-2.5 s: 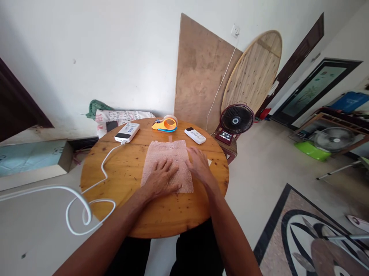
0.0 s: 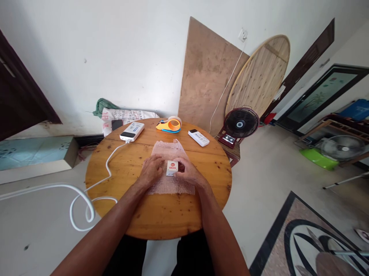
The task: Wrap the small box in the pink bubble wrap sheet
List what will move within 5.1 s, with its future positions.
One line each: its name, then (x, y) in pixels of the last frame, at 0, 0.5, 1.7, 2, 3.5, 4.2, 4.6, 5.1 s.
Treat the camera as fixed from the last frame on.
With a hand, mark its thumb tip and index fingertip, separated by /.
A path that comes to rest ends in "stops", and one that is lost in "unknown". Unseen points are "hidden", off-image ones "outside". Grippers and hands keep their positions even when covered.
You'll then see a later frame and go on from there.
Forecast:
pink bubble wrap sheet: (170, 169) (170, 169) (172, 167) (172, 159) (170, 160) (170, 161) (170, 163) (172, 164)
left hand: (159, 168)/(165, 162) (159, 168)/(166, 160) (164, 187)/(164, 191) (165, 165)/(166, 167) (168, 164)/(165, 167) (168, 164)/(168, 159) (167, 165)/(168, 160) (156, 161)/(158, 157)
right hand: (175, 175)/(172, 164) (176, 173)/(172, 160) (179, 165)/(177, 156) (185, 160)/(180, 154) (176, 165)/(179, 167) (177, 164)/(177, 165) (176, 166)/(177, 169) (177, 165)/(177, 169)

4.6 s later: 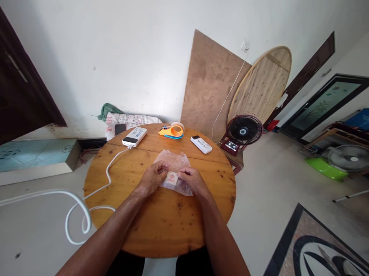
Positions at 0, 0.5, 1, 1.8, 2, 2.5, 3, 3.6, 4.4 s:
left hand: (168, 173)/(170, 168) (158, 168)/(159, 164) (173, 185)/(181, 182) (171, 189)/(179, 182) (168, 188)/(176, 180) (158, 175)/(151, 165) (157, 173)/(149, 178) (164, 170)/(158, 174) (164, 172)/(161, 176)
right hand: (178, 174)/(179, 177) (178, 174)/(178, 177) (178, 174)/(179, 178) (180, 175)/(175, 172) (177, 179)/(173, 174) (171, 180)/(169, 178) stops

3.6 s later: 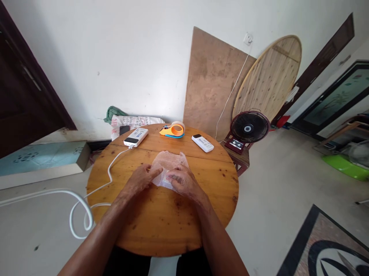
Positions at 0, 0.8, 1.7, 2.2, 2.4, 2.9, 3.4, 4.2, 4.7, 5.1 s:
pink bubble wrap sheet: (168, 169) (168, 167) (170, 167) (174, 167) (172, 166) (168, 167) (169, 165) (175, 165) (178, 170) (179, 176)
left hand: (162, 169)/(157, 173) (162, 171)/(159, 175) (163, 168)/(165, 164) (172, 170)/(175, 165) (167, 170)/(166, 171) (158, 171)/(156, 174) (167, 169)/(165, 172) (170, 178)/(168, 182) (169, 179)/(175, 175) (168, 180)/(174, 179)
right hand: (171, 179)/(166, 177) (170, 180)/(166, 179) (171, 180)/(165, 178) (172, 180)/(166, 179) (172, 180)/(166, 179) (171, 180)/(166, 177) (172, 181)/(164, 177) (175, 181)/(171, 160) (177, 169)/(175, 168) (163, 157)/(169, 159)

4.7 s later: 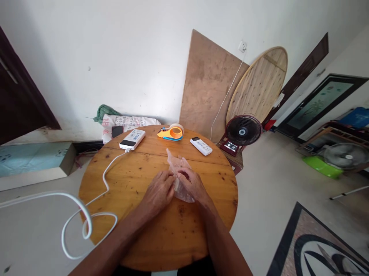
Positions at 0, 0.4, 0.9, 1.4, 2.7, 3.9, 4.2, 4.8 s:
left hand: (171, 185)/(177, 181) (171, 186)/(177, 185) (170, 187)/(176, 188) (171, 188)/(179, 180) (170, 190)/(180, 185) (171, 189)/(174, 166) (165, 186)/(168, 165) (174, 180)/(168, 185)
right hand: (179, 175)/(176, 173) (164, 162)/(170, 163) (179, 159)/(181, 163) (175, 159)/(179, 162) (188, 186)/(188, 179) (175, 180)/(172, 171) (175, 188)/(171, 179) (173, 188)/(170, 175)

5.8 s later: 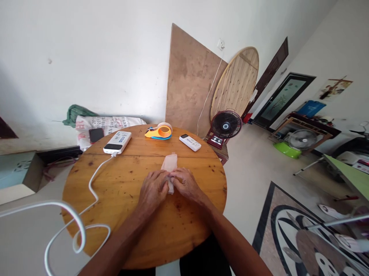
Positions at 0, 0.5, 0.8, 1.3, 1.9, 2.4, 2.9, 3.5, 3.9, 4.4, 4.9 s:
pink bubble wrap sheet: (170, 169) (170, 171) (169, 169) (168, 169) (168, 168) (167, 169) (166, 176) (168, 185) (168, 185) (164, 187) (164, 190)
left hand: (164, 182)/(170, 175) (165, 182)/(170, 177) (165, 182)/(170, 177) (165, 183)/(171, 175) (165, 181)/(171, 176) (164, 182)/(166, 174) (164, 180)/(162, 170) (164, 181)/(165, 178) (163, 180)/(163, 181) (160, 186)/(164, 178) (162, 193)/(162, 184)
right hand: (173, 180)/(167, 178) (175, 165)/(175, 165) (171, 160)/(173, 162) (171, 159)/(173, 162) (170, 159)/(169, 157) (168, 161)/(167, 158) (168, 173)/(171, 174) (171, 186)/(168, 185) (173, 186)/(168, 185) (172, 188)/(168, 188) (173, 195)/(165, 192)

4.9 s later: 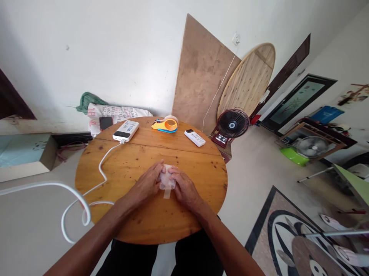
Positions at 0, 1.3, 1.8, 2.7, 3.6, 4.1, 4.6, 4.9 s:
pink bubble wrap sheet: (167, 179) (170, 168) (170, 168) (170, 168) (170, 168) (170, 168) (170, 170) (168, 172)
left hand: (165, 182)/(165, 173) (168, 162)/(163, 161) (169, 164)/(167, 164) (165, 168)/(169, 166) (166, 168)/(171, 165) (165, 168)/(170, 166) (170, 163)/(166, 157) (169, 163)/(169, 163)
right hand: (175, 184)/(168, 180) (176, 166)/(180, 159) (177, 166)/(176, 166) (176, 166)/(170, 163) (175, 166)/(170, 164) (167, 179)/(169, 168) stops

